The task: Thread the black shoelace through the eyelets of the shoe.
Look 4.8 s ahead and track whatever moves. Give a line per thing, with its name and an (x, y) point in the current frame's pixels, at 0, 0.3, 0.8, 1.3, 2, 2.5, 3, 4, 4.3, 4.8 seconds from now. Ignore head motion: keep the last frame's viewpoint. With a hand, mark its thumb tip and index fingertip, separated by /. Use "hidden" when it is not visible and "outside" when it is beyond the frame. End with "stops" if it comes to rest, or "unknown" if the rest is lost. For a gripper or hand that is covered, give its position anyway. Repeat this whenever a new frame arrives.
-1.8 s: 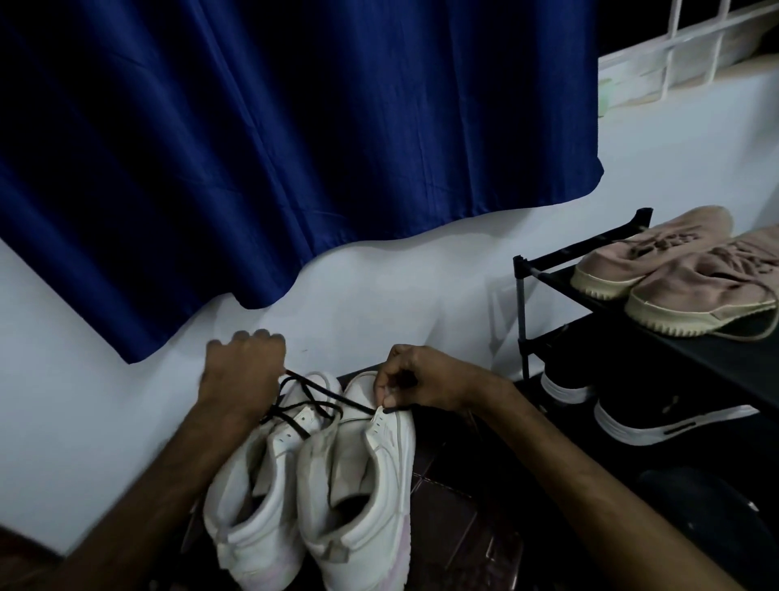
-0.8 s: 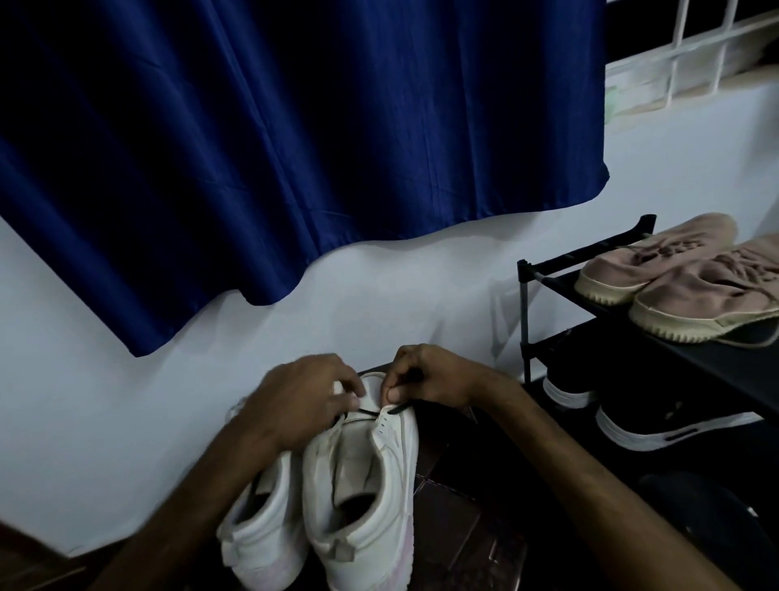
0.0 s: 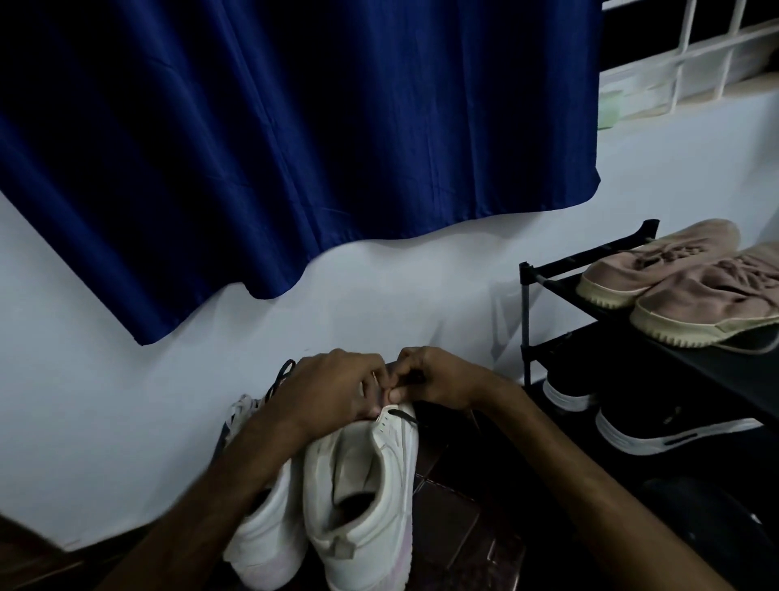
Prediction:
white sneaker: (363, 487) (363, 487) (363, 487) (363, 487) (377, 474) (381, 476) (386, 478) (385, 480) (384, 481) (390, 478)
black shoelace: (380, 407) (379, 408) (297, 388) (356, 383) (297, 398) (304, 401) (356, 385) (313, 399) (316, 398) (363, 388)
left hand: (378, 407)/(383, 392) (376, 404)/(377, 404) (266, 342)/(268, 350) (371, 362)/(369, 364) (372, 485)/(356, 443) unknown
right hand: (387, 399)/(379, 394) (389, 398)/(379, 394) (390, 395)/(383, 397) (362, 393)/(369, 375) (351, 409)/(347, 406) (355, 389)/(367, 401) (406, 343)/(423, 345) (367, 421)/(359, 415) (371, 416)/(368, 411) (409, 368)/(405, 364)

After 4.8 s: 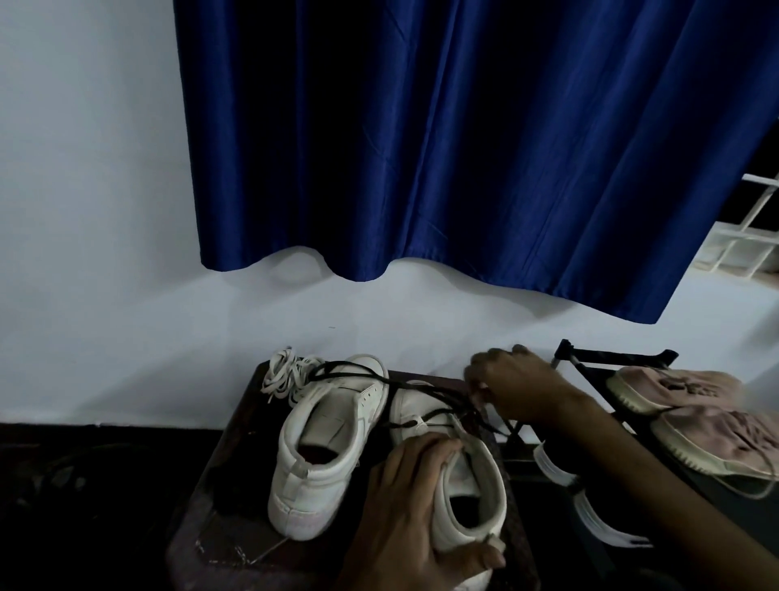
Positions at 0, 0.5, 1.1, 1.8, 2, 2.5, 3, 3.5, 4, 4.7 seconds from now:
black shoelace: (420, 390) (422, 389) (400, 383) (411, 385) (418, 388) (415, 385) (401, 383) (400, 384) (414, 383) (446, 299)
left hand: (510, 552)/(470, 438) (508, 549)/(467, 439) (510, 549)/(467, 436) (510, 547)/(472, 438) (511, 549)/(472, 440) (510, 545)/(473, 441) (513, 546)/(474, 441) (512, 553)/(473, 444) (511, 543)/(469, 437) (502, 292)/(406, 229)
right hand: (472, 391)/(467, 386) (474, 388)/(465, 386) (439, 410)/(437, 408) (453, 402)/(448, 399) (463, 402)/(456, 396) (450, 406)/(451, 403) (440, 410)/(437, 405) (431, 419)/(434, 410) (445, 392)/(448, 389) (434, 231)/(425, 223)

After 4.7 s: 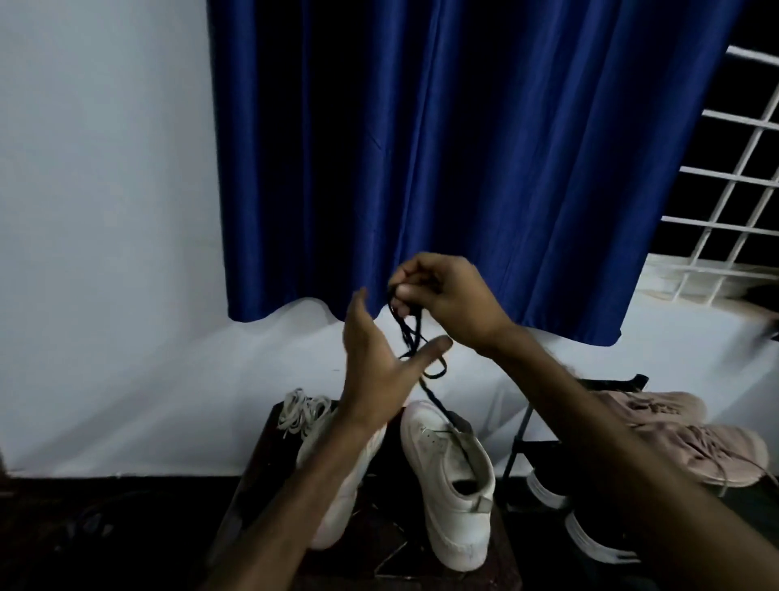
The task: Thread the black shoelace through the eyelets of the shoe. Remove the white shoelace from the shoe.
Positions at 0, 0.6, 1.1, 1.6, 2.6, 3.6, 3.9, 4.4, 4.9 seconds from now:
white sneaker: (338, 475) (338, 475) (383, 477) stops
black shoelace: (416, 341) (303, 395) (373, 434) (220, 383) (289, 490) (261, 484) (251, 492) (253, 467) (174, 481)
left hand: (453, 334)/(385, 289) (287, 395)/(301, 407) (353, 437)/(363, 442) (212, 352)/(214, 368) (283, 496)/(293, 467) (252, 466)/(264, 442) (236, 447)/(260, 435) (225, 452)/(272, 446) (172, 458)/(178, 433)
right hand: (404, 291)/(397, 286) (409, 384)/(412, 368) (429, 422)/(439, 419) (299, 429)/(312, 406) (299, 493)/(300, 434) (264, 473)/(287, 442) (252, 499)/(255, 496) (263, 423)/(256, 431) (193, 440)/(183, 423)

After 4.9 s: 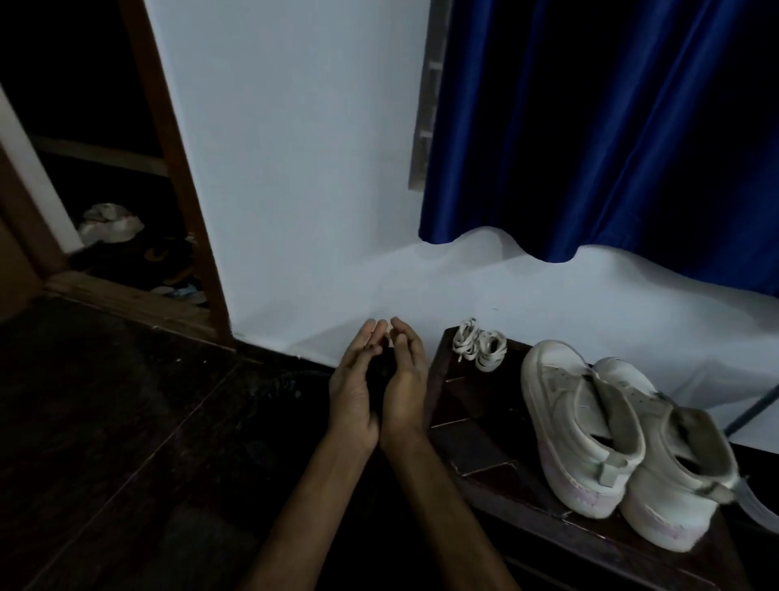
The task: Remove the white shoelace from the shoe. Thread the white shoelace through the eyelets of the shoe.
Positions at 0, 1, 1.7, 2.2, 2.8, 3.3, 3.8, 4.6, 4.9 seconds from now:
white sneaker: (581, 426) (581, 426) (581, 426) (581, 426) (529, 442) (548, 434) (548, 434) (542, 441) (531, 445)
white shoelace: (466, 339) (466, 339) (454, 338) (445, 329) (528, 301) (567, 304) (507, 346) (567, 372) (564, 384)
left hand: (379, 353)/(383, 333) (242, 394)/(276, 414) (468, 354)/(461, 328) (445, 331)/(446, 332) (522, 307)/(531, 299) (561, 302)/(567, 296) (475, 281)/(486, 286) (557, 390)/(571, 393) (553, 394)/(559, 392)
right hand: (396, 342)/(387, 325) (327, 391)/(303, 404) (484, 297)/(478, 294) (584, 342)/(575, 337) (583, 375)/(587, 396) (619, 307)/(583, 308) outside (592, 387)/(590, 380) (592, 392)/(580, 383)

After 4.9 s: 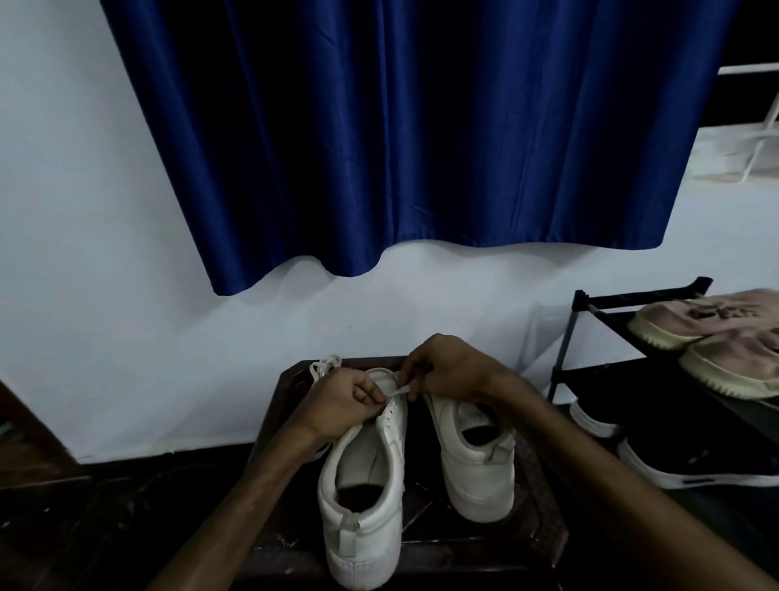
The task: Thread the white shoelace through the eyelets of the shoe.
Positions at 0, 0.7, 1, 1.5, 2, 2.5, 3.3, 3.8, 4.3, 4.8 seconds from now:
white sneaker: (363, 478) (363, 482) (364, 483) (364, 477) (365, 476) (367, 476) (367, 475) (372, 473) (399, 472) (398, 469)
white shoelace: (397, 392) (393, 403) (392, 403) (398, 397) (349, 379) (368, 391) (341, 396) (339, 395) (344, 403) (340, 403)
left hand: (382, 410)/(384, 407) (384, 414)/(390, 400) (384, 412)/(392, 400) (369, 386)/(365, 396) (340, 374)/(319, 379) (360, 414)/(342, 409) (328, 420)/(337, 412) (331, 419)/(342, 416) (319, 405)/(333, 412) (332, 398)/(331, 402)
right hand: (412, 395)/(400, 390) (397, 400)/(409, 401) (396, 404)/(406, 406) (399, 362)/(393, 363) (370, 389)/(369, 388) (348, 386)/(351, 389) (354, 404)/(355, 404) (346, 405)/(350, 404) (364, 416)/(359, 391) (364, 405)/(355, 396)

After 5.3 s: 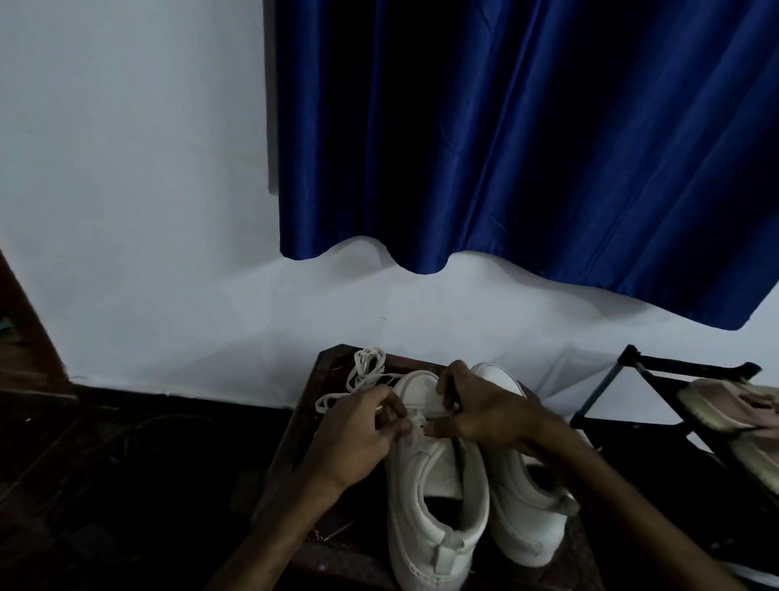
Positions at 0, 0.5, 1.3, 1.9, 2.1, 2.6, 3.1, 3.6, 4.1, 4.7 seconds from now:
white sneaker: (436, 481) (433, 482) (430, 481) (433, 481) (434, 482) (432, 481) (433, 482) (432, 480) (441, 467) (441, 464)
white shoelace: (396, 417) (405, 412) (406, 409) (384, 410) (362, 399) (348, 390) (392, 405) (370, 400) (470, 367) (352, 389)
left hand: (413, 418)/(405, 411) (409, 402)/(400, 387) (415, 405)/(411, 418) (387, 386)/(395, 401) (339, 364)/(353, 375) (316, 316)/(321, 322) (405, 393)/(396, 393) (401, 412)/(390, 425) (398, 403)/(388, 410) (390, 410)/(389, 435)
right hand: (423, 429)/(439, 390) (424, 429)/(444, 388) (457, 407)/(458, 407) (439, 419)/(430, 398) (443, 420)/(432, 397) (441, 414)/(451, 396) (442, 408)/(454, 401) (468, 410)/(465, 408) (482, 299)/(481, 297) (425, 386)/(404, 369)

